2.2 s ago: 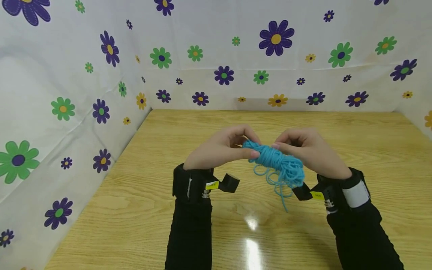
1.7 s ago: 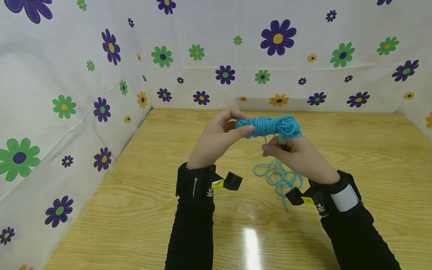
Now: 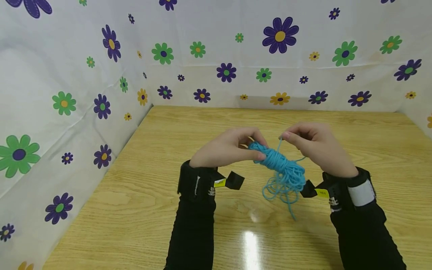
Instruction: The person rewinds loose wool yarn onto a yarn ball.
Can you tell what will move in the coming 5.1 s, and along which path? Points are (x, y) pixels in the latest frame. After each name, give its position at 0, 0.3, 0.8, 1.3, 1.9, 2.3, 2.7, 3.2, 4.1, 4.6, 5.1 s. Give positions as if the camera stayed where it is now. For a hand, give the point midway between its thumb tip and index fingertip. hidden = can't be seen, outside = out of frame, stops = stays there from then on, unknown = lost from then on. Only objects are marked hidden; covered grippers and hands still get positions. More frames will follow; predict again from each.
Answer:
blue wool yarn bundle: (277, 161) (277, 144) (268, 127) (265, 125) (265, 147) (271, 157) (278, 160) (278, 143) (269, 122) (266, 128) (267, 145)
left hand: (255, 151) (251, 138) (245, 125) (244, 124) (250, 141) (253, 149) (256, 149) (251, 137) (246, 121) (246, 127) (249, 141)
right hand: (273, 137) (268, 144) (257, 144) (257, 150) (266, 151) (274, 144) (278, 137) (270, 142) (254, 151) (265, 151) (279, 145)

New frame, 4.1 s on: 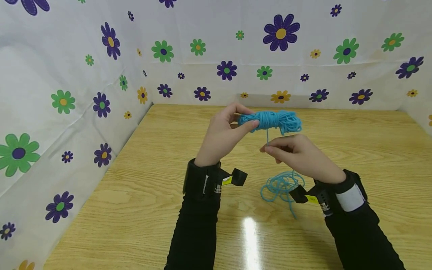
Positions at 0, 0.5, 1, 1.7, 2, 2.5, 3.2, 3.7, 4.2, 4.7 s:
blue wool yarn bundle: (270, 120) (267, 127) (268, 144) (279, 164) (282, 156) (280, 128) (270, 123) (271, 142) (281, 159) (283, 141)
left hand: (247, 120) (247, 125) (250, 139) (256, 153) (257, 146) (252, 126) (248, 123) (253, 137) (261, 151) (256, 136)
right hand: (255, 149) (266, 150) (280, 144) (286, 133) (277, 135) (258, 139) (264, 148) (276, 144) (286, 137) (273, 142)

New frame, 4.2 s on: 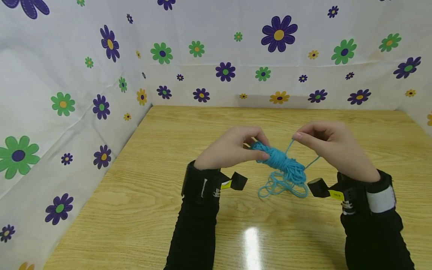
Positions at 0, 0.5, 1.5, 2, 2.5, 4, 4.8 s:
blue wool yarn bundle: (279, 160) (281, 141) (274, 115) (272, 132) (278, 151) (275, 119) (272, 137)
left hand: (259, 151) (254, 136) (249, 118) (255, 131) (261, 144) (250, 120) (256, 135)
right hand: (284, 137) (271, 143) (251, 151) (267, 150) (283, 142) (256, 148) (276, 145)

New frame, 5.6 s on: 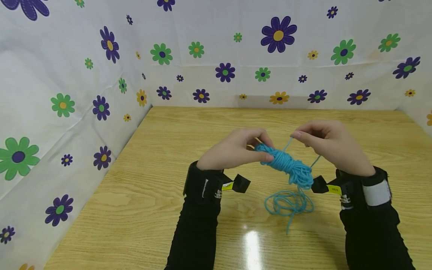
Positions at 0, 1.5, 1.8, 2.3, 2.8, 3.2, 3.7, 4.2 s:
blue wool yarn bundle: (285, 163) (268, 130) (270, 140) (283, 154) (286, 138) (277, 122) (269, 122) (271, 140)
left hand: (262, 152) (251, 129) (255, 135) (263, 145) (258, 132) (250, 120) (248, 121) (255, 133)
right hand: (284, 135) (267, 151) (276, 146) (283, 137) (275, 145) (260, 145) (267, 150) (284, 142)

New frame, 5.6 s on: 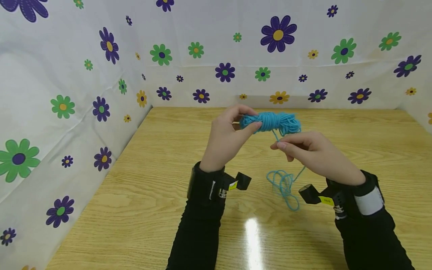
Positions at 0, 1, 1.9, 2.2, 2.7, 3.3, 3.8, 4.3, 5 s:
blue wool yarn bundle: (271, 121) (275, 147) (285, 130) (278, 121) (271, 126) (284, 156) (285, 140) (280, 123) (267, 121)
left hand: (249, 121) (258, 141) (255, 128) (251, 122) (251, 126) (261, 146) (255, 134) (250, 122) (246, 121)
right hand: (266, 146) (288, 139) (271, 142) (266, 141) (275, 143) (288, 139) (283, 139) (267, 141) (270, 144)

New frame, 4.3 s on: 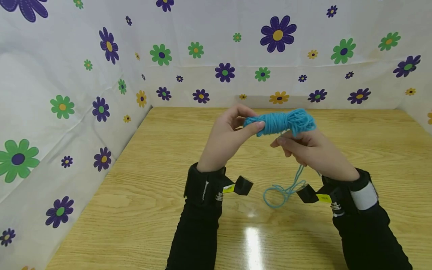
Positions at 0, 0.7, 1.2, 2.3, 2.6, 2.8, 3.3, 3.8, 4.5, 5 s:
blue wool yarn bundle: (279, 123) (267, 121) (269, 138) (280, 124) (271, 115) (269, 115) (266, 117) (270, 137) (285, 159) (281, 128)
left hand: (250, 122) (246, 121) (251, 134) (250, 123) (244, 116) (244, 116) (244, 119) (253, 134) (263, 148) (253, 125)
right hand: (267, 141) (270, 144) (284, 141) (270, 141) (264, 144) (264, 146) (267, 150) (278, 147) (291, 136) (272, 141)

